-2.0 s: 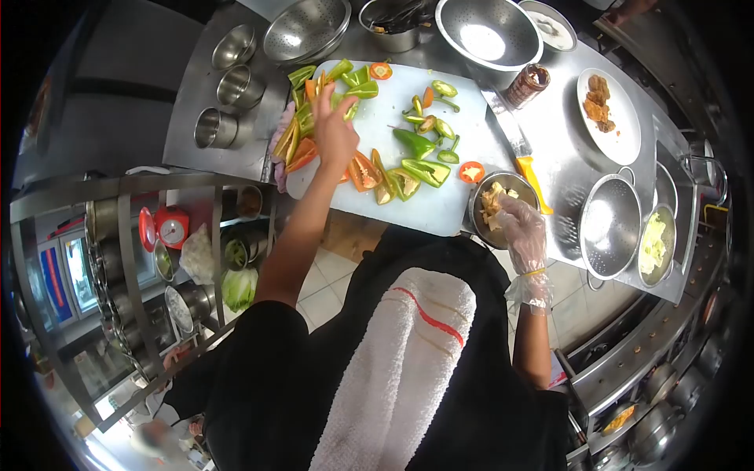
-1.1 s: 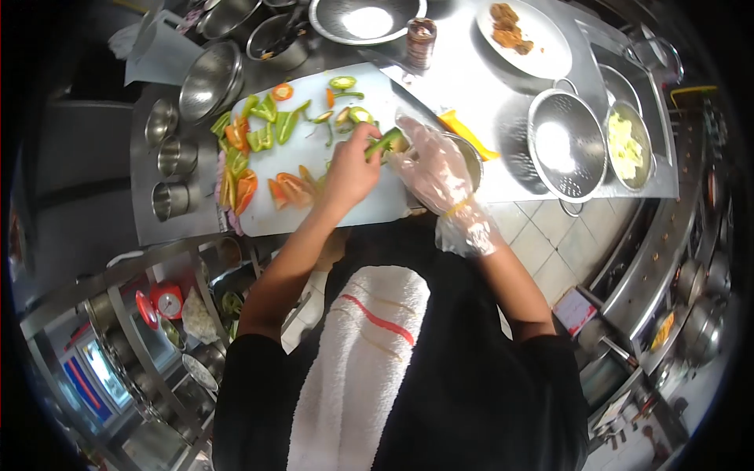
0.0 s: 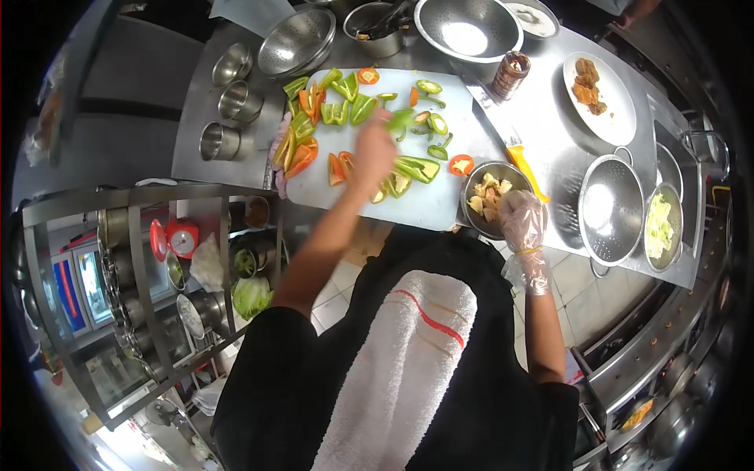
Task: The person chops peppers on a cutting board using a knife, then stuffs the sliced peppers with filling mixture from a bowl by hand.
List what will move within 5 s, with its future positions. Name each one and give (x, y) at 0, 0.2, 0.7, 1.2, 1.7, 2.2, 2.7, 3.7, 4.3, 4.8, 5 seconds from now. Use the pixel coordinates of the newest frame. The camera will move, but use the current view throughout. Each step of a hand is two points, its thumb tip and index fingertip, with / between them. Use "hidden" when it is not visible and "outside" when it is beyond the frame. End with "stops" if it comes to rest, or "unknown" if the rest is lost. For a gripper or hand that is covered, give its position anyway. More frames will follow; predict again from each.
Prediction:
dark green pepper half: (401, 119) (332, 88) (334, 97) (334, 97) (334, 97) hidden hidden hidden hidden hidden hidden
long green pepper half: (417, 168) (417, 168) (421, 156) (482, 193) (414, 139) (355, 101) (342, 91) stops
short light green pepper half: (398, 183) (398, 183) (398, 183) (398, 183) (398, 183) (398, 183) (412, 161) (488, 182) (366, 104) stops
yellow-green pepper half: (379, 192) (379, 192) (379, 192) (379, 192) (379, 192) (379, 192) (379, 192) (379, 192) (379, 192) (408, 154) (475, 166)
left hand: (385, 133)/(391, 113) (338, 106)/(331, 88) (408, 152)/(406, 143) (476, 179)/(476, 172) (486, 196)/(491, 191) (342, 106)/(340, 98) (403, 156)/(408, 146) (480, 172)/(493, 161) (349, 134)/(359, 115) (395, 142)/(394, 137) (468, 155)/(465, 152)
right hand: (506, 197)/(507, 199) (509, 199)/(504, 181) (505, 196)/(503, 186) (503, 188)/(499, 174) (491, 215)/(491, 208) (504, 196)/(501, 183) (492, 192)/(488, 169) (512, 195)/(517, 193) (504, 198)/(503, 180) (488, 189)/(482, 172) (485, 185)/(483, 171)

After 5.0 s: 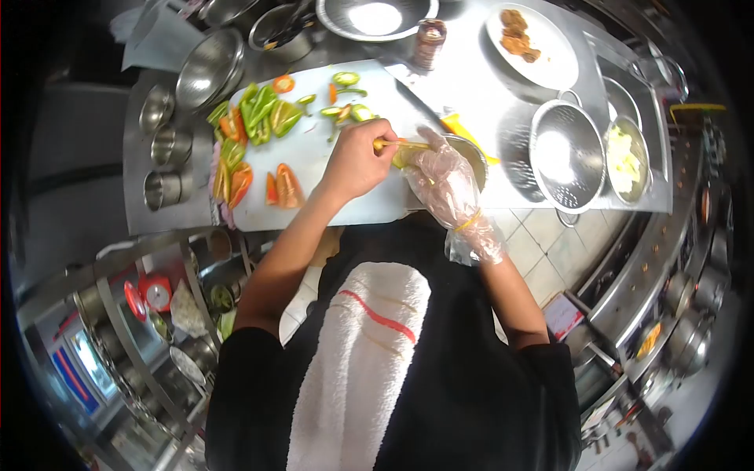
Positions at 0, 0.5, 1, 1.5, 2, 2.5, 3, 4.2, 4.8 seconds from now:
yellow-green pepper half: (404, 152) (433, 159) (397, 160) (279, 133) stops
large orange pepper half: (289, 186) (289, 186) (289, 186) (291, 191) (412, 162) (444, 168) hidden (303, 146) (303, 146)
small orange pepper half: (271, 188) (271, 188) (271, 188) (271, 188) (271, 188) (271, 188) (271, 188) (401, 166) (430, 171)
left hand: (395, 141)/(391, 139) (421, 156)/(421, 152) (380, 155)/(377, 153) (278, 170)/(284, 164) (407, 158)/(404, 156) (434, 164)/(430, 160) (436, 173)/(434, 170) (392, 173)/(390, 166) (431, 171)/(425, 173)
right hand: (420, 168)/(415, 153) (446, 177)/(440, 160) (441, 177)/(445, 147) (424, 180)/(420, 165) (422, 169)/(421, 160) (459, 172)/(452, 156) (444, 180)/(447, 180) (404, 172)/(399, 164) (450, 176)/(453, 172)

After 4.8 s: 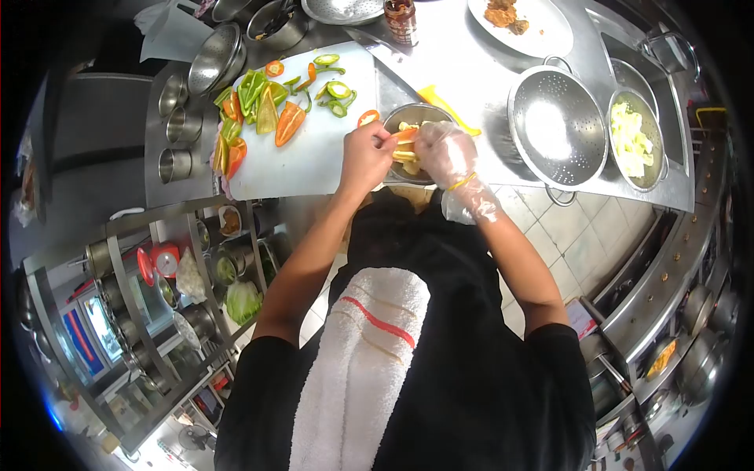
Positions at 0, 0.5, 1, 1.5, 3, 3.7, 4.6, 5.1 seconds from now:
small orange pepper half: (405, 142) (408, 139) (399, 134) (261, 162) (254, 163) stops
round red-orange pepper top: (369, 119) (369, 119) (369, 119) (369, 119) hidden (399, 169) (300, 134) hidden
green pepper top with stem: (338, 108) (338, 108) (338, 108) (338, 108) (338, 108) (338, 108) (338, 108) (366, 128)
left hand: (396, 138)/(391, 141) (394, 135)/(390, 132) (378, 139)/(372, 137) (232, 144)/(226, 139) (384, 136)/(385, 154) (401, 145)/(399, 149) (291, 123)/(295, 120) (359, 113)/(371, 131)
right hand: (416, 142)/(422, 140) (421, 145)/(429, 145) (400, 141)/(399, 126) (388, 96)/(392, 83) (382, 176)/(386, 170) (397, 165)/(419, 176) (346, 105)/(346, 101) (364, 144)/(366, 140)

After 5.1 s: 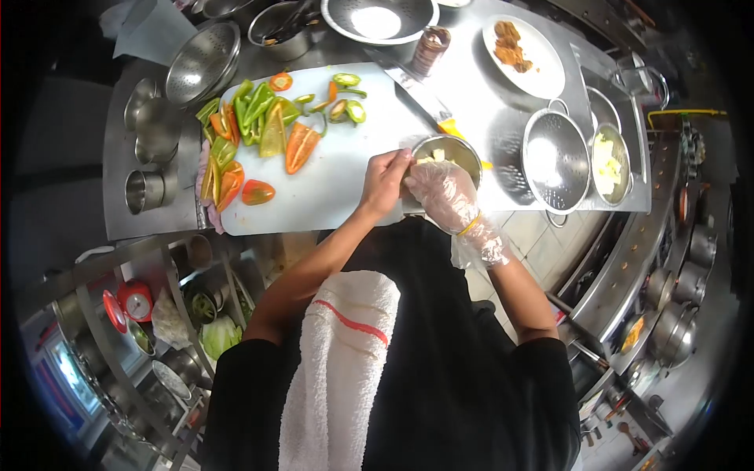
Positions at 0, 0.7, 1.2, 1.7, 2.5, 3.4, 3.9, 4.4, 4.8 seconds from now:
green pepper top with stem: (396, 160) (445, 199) (428, 179) (334, 193) (369, 166) hidden hidden hidden hidden
green pepper top with pale core: (355, 111) (355, 111) (355, 111) (355, 111) (396, 149) (444, 172) (446, 174) (448, 176) (423, 155)
left hand: (404, 148)/(413, 167) (432, 172)/(438, 183) (447, 184)/(443, 175) (323, 162)/(330, 182) (383, 153)/(392, 153) (426, 140)/(441, 150) (435, 137)/(444, 145) (436, 136)/(445, 142) (431, 139)/(432, 155)
right hand: (412, 181)/(413, 177) (466, 197)/(459, 192) (460, 191)/(457, 188) (378, 127)/(379, 109) (390, 159)/(397, 155) (455, 160)/(450, 165) (449, 164)/(451, 165) (459, 156)/(455, 160) (449, 171)/(448, 167)

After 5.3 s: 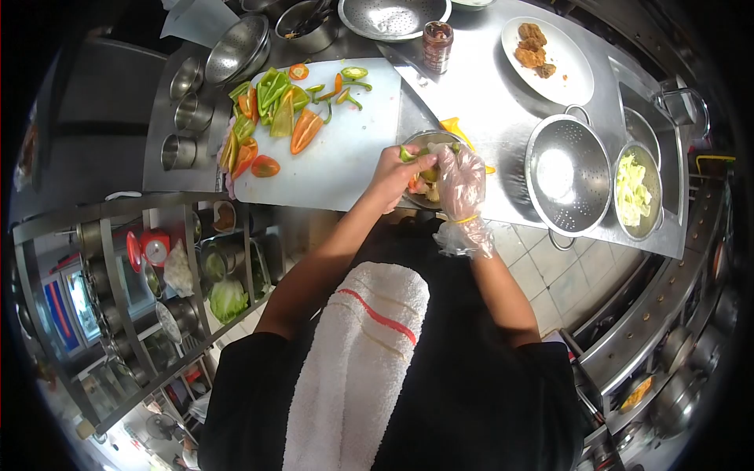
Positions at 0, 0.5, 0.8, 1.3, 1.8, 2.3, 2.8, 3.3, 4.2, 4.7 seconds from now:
round red-orange pepper top: (415, 184) (411, 182) (408, 181) (404, 179) (401, 182) (399, 184) hidden hidden hidden hidden
green pepper top with pale core: (408, 153) (411, 156) (397, 150) (395, 147) (418, 160) (398, 156) (363, 171) (169, 176) hidden hidden
small green-orange pepper top: (343, 95) (343, 95) (343, 95) (343, 95) (343, 95) (343, 95) (343, 95) (343, 95) (343, 95) (358, 109)
left hand: (431, 149)/(429, 153) (422, 148)/(421, 152) (415, 143)/(412, 146) (415, 146)/(421, 143) (444, 169)/(441, 150) (420, 162)/(428, 150) (364, 178)/(369, 164) (172, 171)/(175, 167) (172, 157)/(175, 146) (300, 164)/(300, 135)
right hand: (442, 149)/(439, 149) (435, 158)/(433, 148) (453, 153)/(450, 139) (458, 149)/(458, 138) (450, 153)/(448, 162) (440, 150)/(443, 156) (370, 167)/(377, 165) (183, 146)/(191, 147) (302, 129)/(303, 118) (368, 113)/(368, 109)

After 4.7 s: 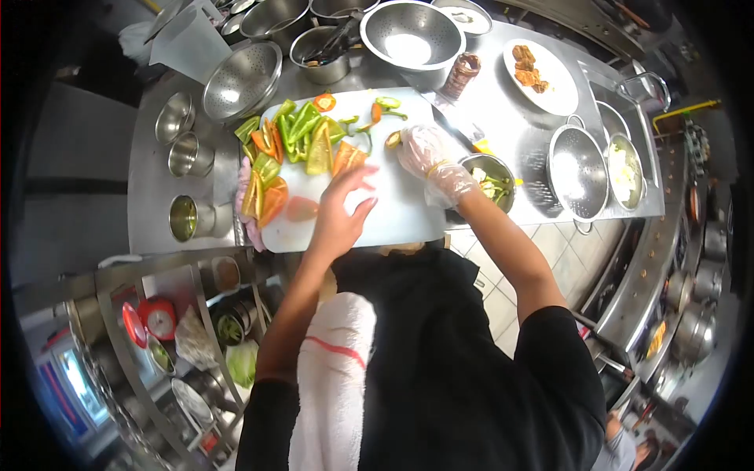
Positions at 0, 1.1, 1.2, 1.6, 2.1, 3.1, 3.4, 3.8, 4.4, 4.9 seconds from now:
small green-orange pepper top: (394, 139) (496, 190) (497, 194) (502, 195) (465, 176) hidden hidden hidden hidden hidden
small orange pepper top with stem: (376, 112) (376, 112) (376, 112) (376, 112) (376, 112) (382, 109) (406, 123) (440, 145) (494, 186) (480, 176)
left hand: (378, 199)/(378, 167) (486, 157)/(498, 180) (496, 164)/(501, 187) (502, 175)/(508, 180) (483, 177)/(477, 174) (165, 198)/(161, 192) (393, 190)/(378, 154) (490, 163)/(486, 181) (488, 150)/(500, 181) (482, 176)/(484, 158)
right hand: (407, 143)/(404, 139) (518, 192)/(519, 192) (518, 191)/(517, 190) (529, 184)/(523, 177) (521, 191)/(519, 186) (392, 108)/(392, 106) (393, 182)/(388, 176) (486, 204)/(486, 204) (532, 200)/(517, 201) (503, 182)/(497, 174)

